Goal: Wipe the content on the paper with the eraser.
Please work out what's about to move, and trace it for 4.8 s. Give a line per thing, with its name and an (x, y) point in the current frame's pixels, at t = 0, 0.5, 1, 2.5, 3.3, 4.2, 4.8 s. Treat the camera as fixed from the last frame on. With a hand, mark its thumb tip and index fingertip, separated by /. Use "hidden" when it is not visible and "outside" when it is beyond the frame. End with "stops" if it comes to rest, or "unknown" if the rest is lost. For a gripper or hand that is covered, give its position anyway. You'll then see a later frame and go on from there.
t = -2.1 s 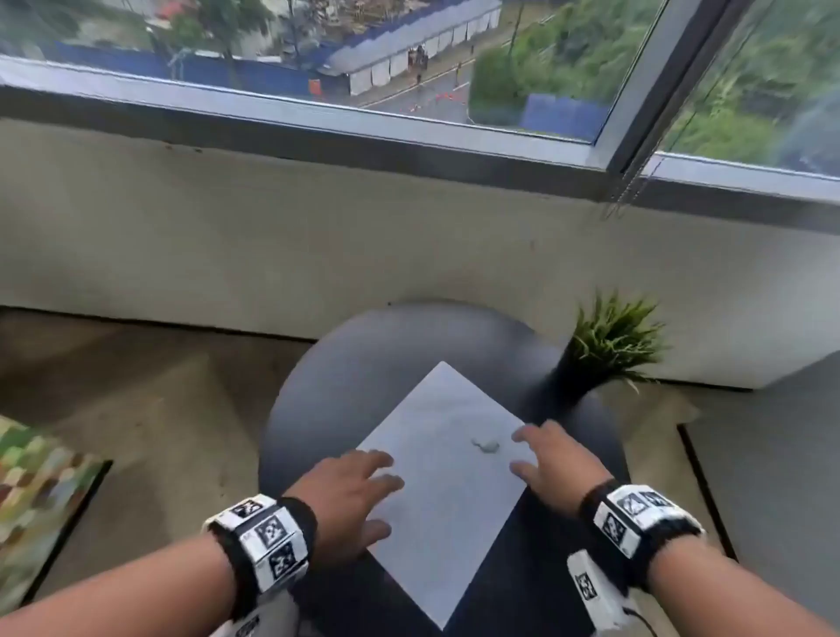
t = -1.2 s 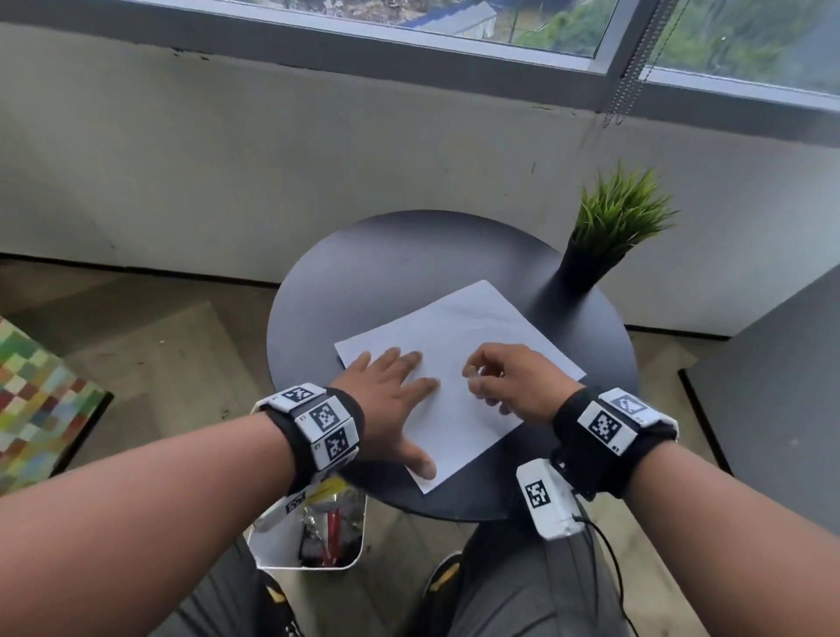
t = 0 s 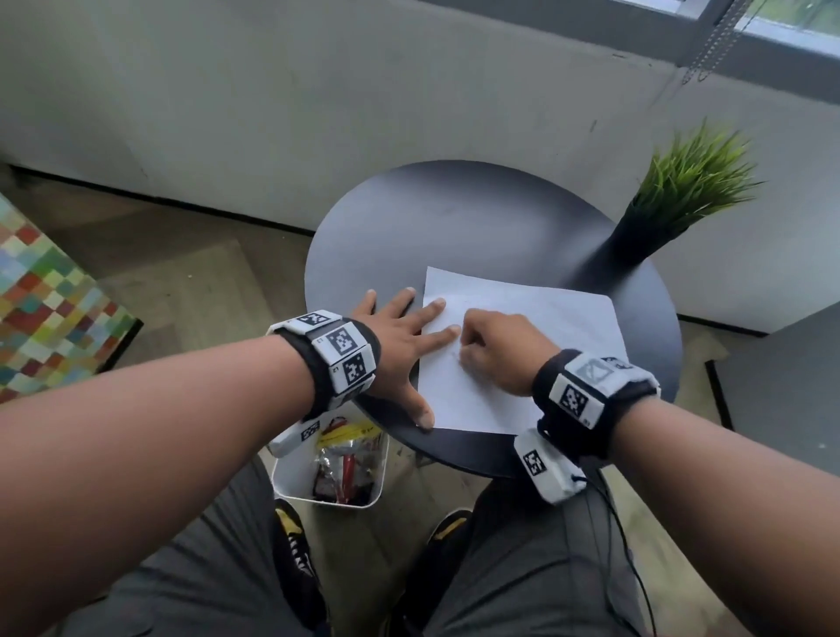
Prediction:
left hand: (436, 423)/(458, 324) (432, 422)/(460, 322) (430, 425)/(460, 323) (427, 424)/(468, 326) (447, 412)/(477, 339) (441, 419)/(491, 346) (437, 420)/(491, 346)
right hand: (466, 351)/(468, 348) (453, 366)/(454, 366) (451, 396)/(448, 395) (479, 351)/(480, 349) (477, 393)/(475, 389) (474, 398)/(476, 396) (491, 384)/(492, 379)

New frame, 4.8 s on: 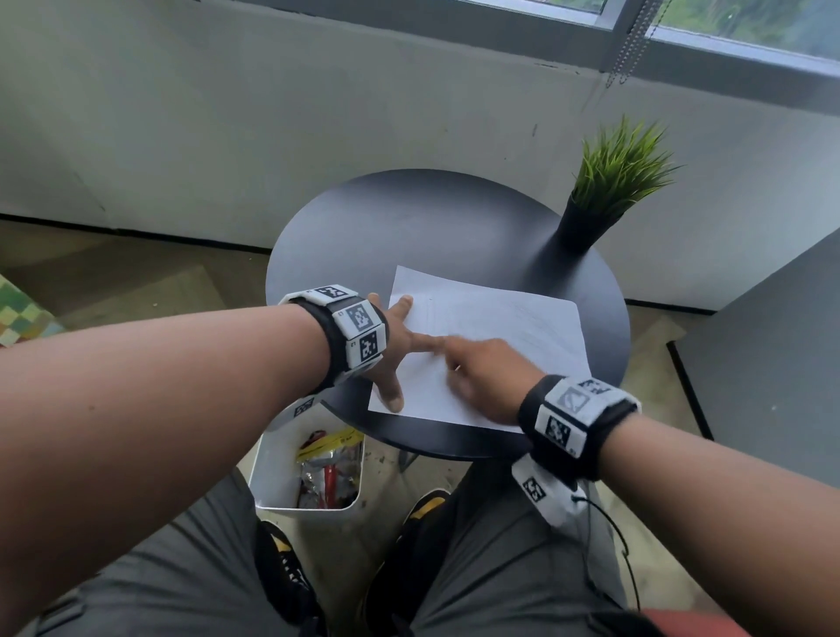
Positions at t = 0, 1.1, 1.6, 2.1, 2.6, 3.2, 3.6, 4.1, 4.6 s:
white sheet of paper: (479, 349) (464, 347) (464, 347) (464, 346) (461, 350) (464, 348) (464, 349) (456, 347) (454, 347)
small white eraser: hidden hidden hidden hidden (489, 367) (454, 394) (452, 396) (479, 355) (444, 410)
left hand: (403, 411)/(451, 337) (428, 411)/(446, 331) (427, 411)/(448, 330) (424, 418)/(449, 331) (428, 420)/(461, 332) (427, 422)/(467, 336) (426, 422)/(470, 337) (425, 420)/(464, 335) (416, 421)/(463, 338)
right hand: (451, 371)/(453, 366) (451, 390)/(450, 388) (460, 346)/(462, 342) (438, 391)/(435, 385) (486, 358)/(493, 348) (460, 391)/(467, 385) (455, 389)/(462, 384) (481, 351)/(485, 347) (450, 403)/(453, 398)

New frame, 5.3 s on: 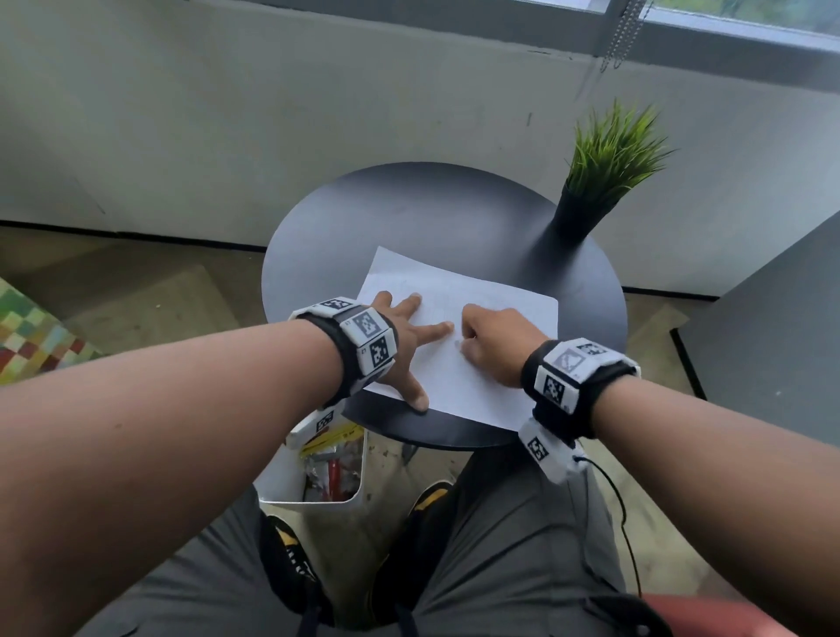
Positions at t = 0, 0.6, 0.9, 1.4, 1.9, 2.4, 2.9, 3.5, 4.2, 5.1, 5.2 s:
small white eraser: (459, 345) (470, 346) (474, 346) (479, 347) (485, 347) (445, 399) (487, 354) (480, 348) hidden hidden (486, 351)
left hand: (429, 409)/(453, 323) (428, 408)/(459, 325) (427, 408)/(461, 325) (428, 412)/(466, 327) (428, 409)/(468, 328) (428, 411)/(467, 328) (429, 410)/(465, 327) (441, 413)/(461, 324) (440, 413)/(467, 324) (444, 412)/(476, 328) (444, 412)/(476, 328)
right hand: (463, 344)/(466, 340) (474, 343)/(476, 339) (470, 345)/(473, 342) (434, 388)/(438, 385) (487, 345)/(492, 342) (452, 395)/(456, 389) (491, 351)/(500, 349) (481, 349)/(488, 343) (486, 353)/(492, 344) (473, 378)/(473, 373) (490, 351)/(497, 347)

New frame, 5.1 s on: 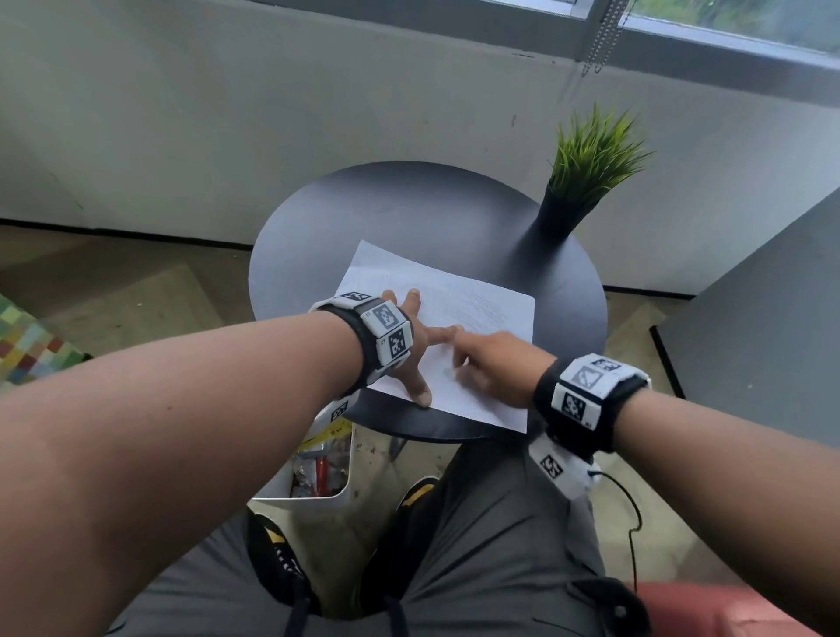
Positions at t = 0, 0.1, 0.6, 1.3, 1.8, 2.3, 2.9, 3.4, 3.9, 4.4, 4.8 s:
white sheet of paper: (430, 336) (431, 334) (429, 334) (428, 336) (427, 337) (426, 337) (427, 337) (418, 332) (419, 328) (445, 356) (478, 378)
small white eraser: hidden (472, 346) (443, 400) (463, 378) (475, 364) (481, 366) (489, 368) (489, 367) (489, 365) (490, 358) (427, 337)
left hand: (431, 406)/(462, 324) (431, 406)/(462, 324) (432, 406)/(466, 329) (429, 407)/(465, 330) (457, 410)/(464, 330) (452, 416)/(469, 328) (449, 415)/(471, 326) (442, 408)/(465, 318) (442, 406)/(461, 319) (408, 370)/(398, 305) (434, 384)/(410, 313)
right hand: (459, 372)/(459, 367) (475, 346)/(482, 342) (452, 400)/(460, 398) (457, 409)/(459, 407) (477, 361)/(486, 357) (470, 371)/(473, 368) (492, 370)/(500, 367) (474, 412)/(475, 409) (493, 365)/(497, 359) (487, 355)/(494, 352) (428, 334)/(430, 329)

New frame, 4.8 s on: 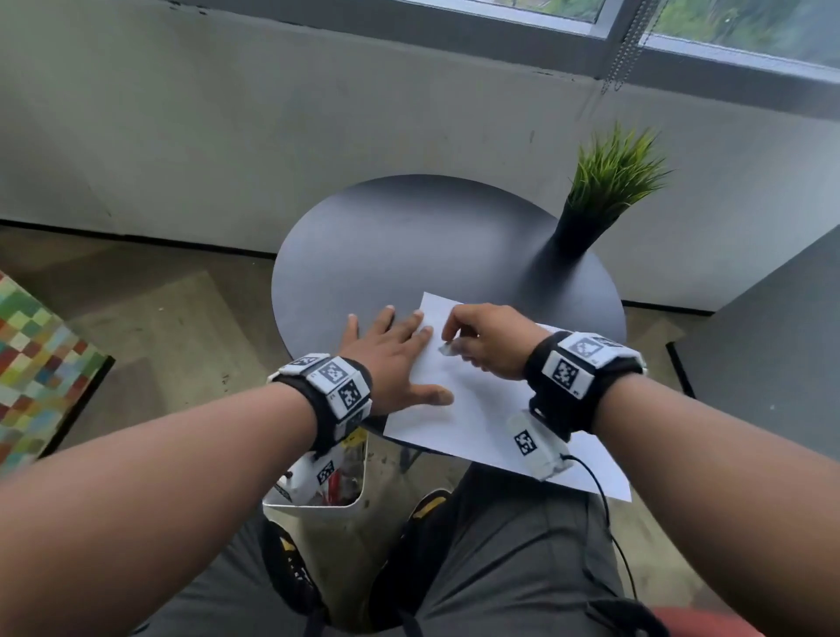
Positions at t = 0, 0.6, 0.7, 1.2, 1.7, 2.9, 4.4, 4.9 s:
white sheet of paper: (496, 391) (501, 401) (501, 401) (502, 399) (503, 404) (498, 411) stops
small white eraser: (446, 349) (436, 338) (426, 345) (429, 343) (431, 342) hidden hidden hidden
left hand: (453, 396)/(428, 324) (415, 416)/(426, 322) (414, 417)/(426, 321) (416, 417)/(427, 319) (412, 418)/(429, 320) (409, 422)/(435, 326) (426, 425)/(448, 334) (421, 426)/(450, 333)
right hand: (447, 346)/(449, 341) (438, 338)/(446, 333) (433, 343)/(435, 339) (421, 388)/(421, 382) (439, 341)/(440, 336) (431, 391)/(430, 387) (440, 373)/(444, 368) (449, 384)/(453, 380)

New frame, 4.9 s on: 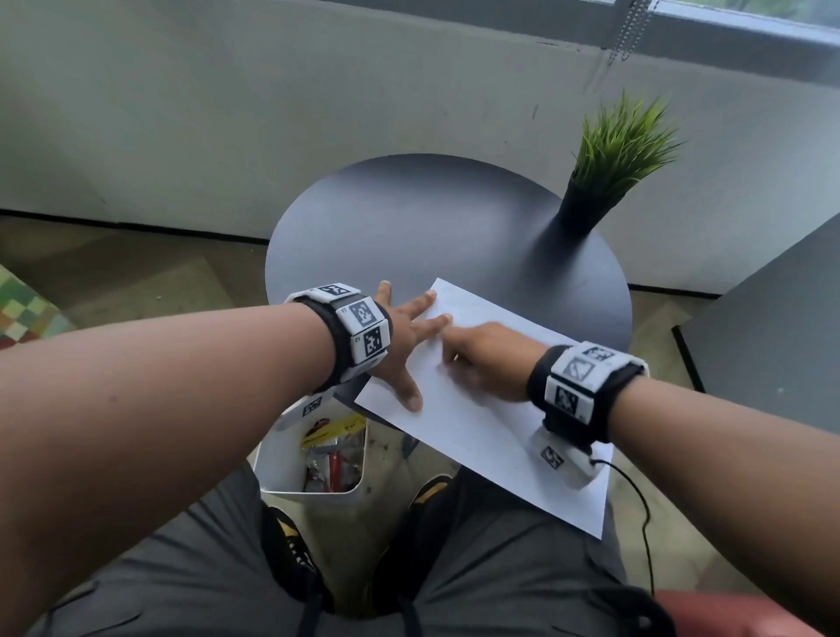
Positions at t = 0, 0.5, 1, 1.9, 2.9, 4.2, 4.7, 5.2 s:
white sheet of paper: (493, 399) (492, 400) (490, 400) (487, 396) (476, 389) (470, 388) (468, 392) (466, 394)
small white eraser: hidden (472, 337) hidden hidden (481, 341) (448, 377) (477, 342) hidden
left hand: (419, 412)/(449, 316) (419, 411)/(457, 323) (417, 410)/(457, 322) (442, 423)/(453, 317) (421, 408)/(448, 306) (425, 419)/(454, 315) (413, 418)/(455, 317) (404, 419)/(458, 324)
right hand: (448, 368)/(452, 365) (475, 337)/(481, 332) (439, 390)/(439, 387) (459, 366)/(467, 360) (485, 341)/(492, 338) (458, 377)/(458, 374) (480, 340)/(488, 337) (442, 401)/(448, 401)

